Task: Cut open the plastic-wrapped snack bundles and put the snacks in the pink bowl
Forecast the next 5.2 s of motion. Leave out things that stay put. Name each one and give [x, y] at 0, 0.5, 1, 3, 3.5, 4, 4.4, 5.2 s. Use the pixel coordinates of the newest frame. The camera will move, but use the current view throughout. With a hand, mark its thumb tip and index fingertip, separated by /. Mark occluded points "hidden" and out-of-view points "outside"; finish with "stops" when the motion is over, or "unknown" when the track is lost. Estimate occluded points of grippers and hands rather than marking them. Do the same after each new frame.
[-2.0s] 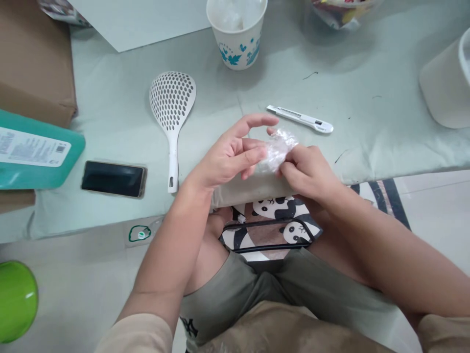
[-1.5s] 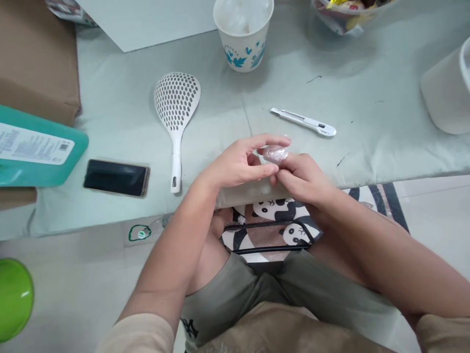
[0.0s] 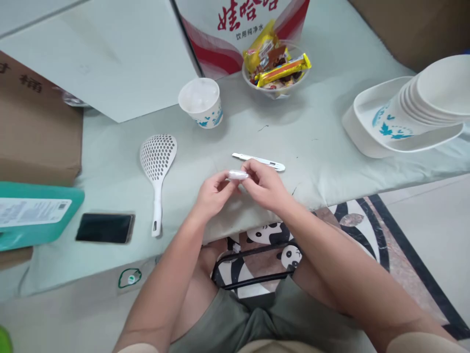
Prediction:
small crumpled plastic wrap: [237, 176] [190, 111] [203, 98] hidden hidden hidden hidden hidden
white slotted spoon: [158, 172] [158, 172] [158, 172] [70, 166] [41, 144] [51, 126] [52, 116] [67, 127]
left hand: [244, 182]/[238, 181] [195, 112]/[190, 117] [197, 116]/[200, 110] [98, 200]/[94, 187] [70, 196]/[78, 183] [79, 195]/[88, 181] [80, 193]/[95, 180] [79, 193]/[94, 180]
right hand: [240, 180]/[243, 180] [240, 180]/[235, 178] [233, 184]/[229, 185] [109, 236]/[111, 222] [79, 183]/[83, 186] [77, 161]/[77, 162] [78, 150]/[72, 149] [90, 155]/[84, 154]

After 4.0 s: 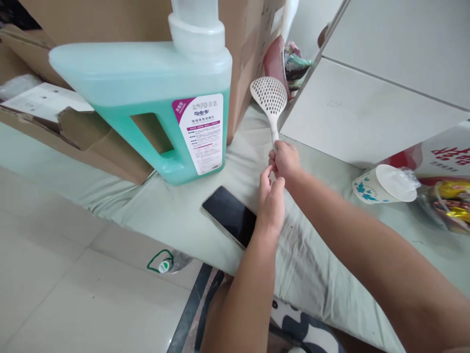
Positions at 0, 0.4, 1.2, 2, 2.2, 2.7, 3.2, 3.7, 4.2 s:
white slotted spoon: [271, 105] [271, 98] [268, 110] [268, 120] [268, 133] [284, 118] [275, 122] [299, 149] [311, 201]
bundle of white biscuit packets: hidden hidden hidden hidden [265, 102] [264, 103] [263, 103] [273, 151] [284, 174]
clear plastic wrap sheet: hidden hidden hidden hidden [265, 102] [264, 103] [263, 103] [273, 151] [283, 170]
left hand: [282, 176]/[276, 165] [285, 176]/[280, 167] [288, 177]/[284, 169] [285, 178]/[288, 174] [271, 181]/[277, 186] [278, 182]/[283, 189] [274, 180]/[280, 188] [266, 182]/[273, 191] [268, 176]/[274, 186]
right hand: [272, 141]/[277, 144] [271, 132]/[274, 130] [271, 141]/[275, 139] [277, 156]/[280, 157] [284, 170]/[290, 171] [289, 159]/[294, 161] [284, 158]/[287, 157] [323, 206]/[338, 220] [339, 252]/[354, 275]

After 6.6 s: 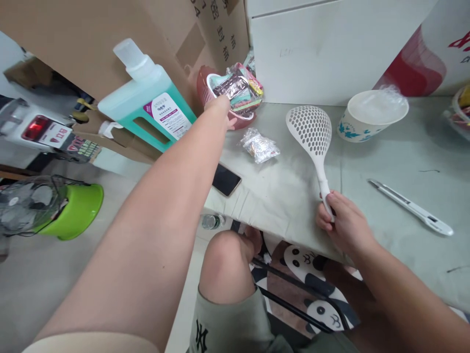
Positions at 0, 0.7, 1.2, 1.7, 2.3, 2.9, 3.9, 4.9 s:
white slotted spoon: [314, 144] [319, 140] [311, 145] [325, 163] [329, 152] stops
white utility knife: [413, 208] [413, 208] [413, 208] [413, 208] [401, 195] [436, 196] [400, 204] [424, 194]
pink bowl of wrapped snacks: [229, 96] [248, 105] [244, 107] stops
bundle of white biscuit packets: [260, 146] [260, 146] [261, 148] [285, 152] [366, 171] [365, 175] [367, 169] [338, 154]
clear plastic wrap sheet: [260, 146] [260, 146] [261, 148] [285, 152] [366, 171] [365, 175] [367, 169] [338, 159]
left hand: [228, 97]/[223, 96] [235, 118]/[230, 117] [264, 151]/[254, 138] [288, 168]/[288, 166] [378, 179]/[368, 169] [402, 177]/[377, 162] [405, 173]/[384, 152] [361, 147]/[347, 145]
right hand: [322, 191]/[326, 204] [324, 187]/[327, 201] [318, 191]/[323, 205] [340, 212]/[336, 222] [400, 200]/[403, 188] [424, 202]/[428, 195] [406, 207]/[400, 206] [427, 204]/[424, 197]

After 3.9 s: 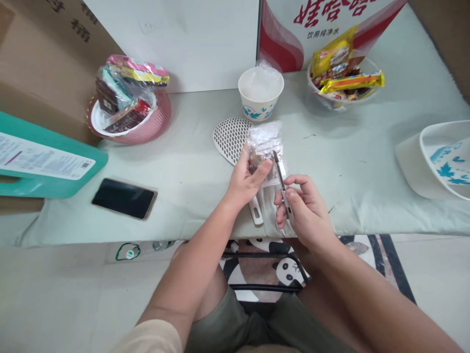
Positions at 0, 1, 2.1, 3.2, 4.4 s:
white utility knife: [282, 184] [306, 164] [324, 176] stops
bundle of white biscuit packets: [266, 154] [239, 146] [246, 165] [268, 168] [265, 161]
clear plastic wrap sheet: [266, 154] [241, 151] [247, 195] [265, 198] [276, 185]
left hand: [272, 158]/[266, 138] [232, 143]/[235, 139] [247, 150]/[249, 151] [258, 157]/[269, 156] [277, 165]/[263, 150]
right hand: [282, 187]/[285, 185] [309, 172]/[308, 165] [271, 206]/[269, 203] [286, 194]/[286, 195] [310, 164]/[299, 179]

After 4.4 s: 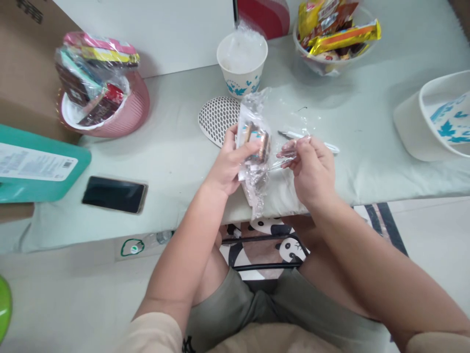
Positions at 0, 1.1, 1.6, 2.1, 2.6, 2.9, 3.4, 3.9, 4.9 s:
bundle of white biscuit packets: [254, 141] [275, 142] [279, 141] [279, 145] [293, 150] [319, 126] [348, 115] outside hidden
clear plastic wrap sheet: [267, 165] [270, 167] [266, 174] [261, 169] [250, 134] [248, 125] [255, 123] [252, 121] [261, 121]
left hand: [263, 140]/[249, 127] [279, 150]/[258, 122] [265, 154]/[276, 135] [247, 138]/[260, 144] [215, 124]/[236, 109] [204, 119]/[217, 100] [213, 113]/[228, 98] [213, 109]/[228, 96] [221, 110]/[237, 99]
right hand: [298, 135]/[289, 154] [274, 149]/[283, 139] [280, 144]/[286, 140] [288, 138]/[293, 139] [304, 139]/[296, 141] [341, 111]/[327, 109] [362, 98]/[340, 94] outside unknown

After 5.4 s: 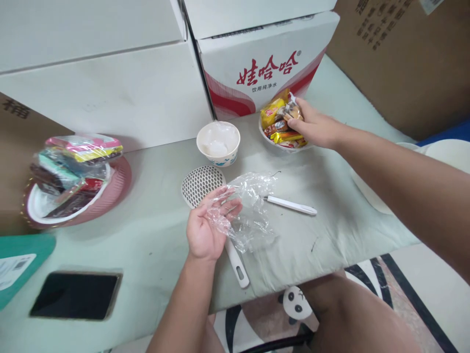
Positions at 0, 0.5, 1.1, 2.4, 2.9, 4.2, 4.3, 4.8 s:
bundle of white biscuit packets: hidden [301, 115] [338, 103] [349, 43] [349, 43] hidden hidden hidden
clear plastic wrap sheet: [246, 209] [245, 210] [248, 211] [246, 207] [244, 264] [239, 241] [238, 237] [227, 229]
clear bowl of yellow snacks: [285, 127] [285, 127] [323, 115] [338, 70] stops
left hand: [208, 201]/[223, 189] [206, 201]/[221, 189] [210, 201]/[226, 187] [214, 200]/[227, 188] [206, 233]/[227, 214] [194, 230]/[186, 226] [183, 220]/[181, 228] [138, 210]/[160, 221]

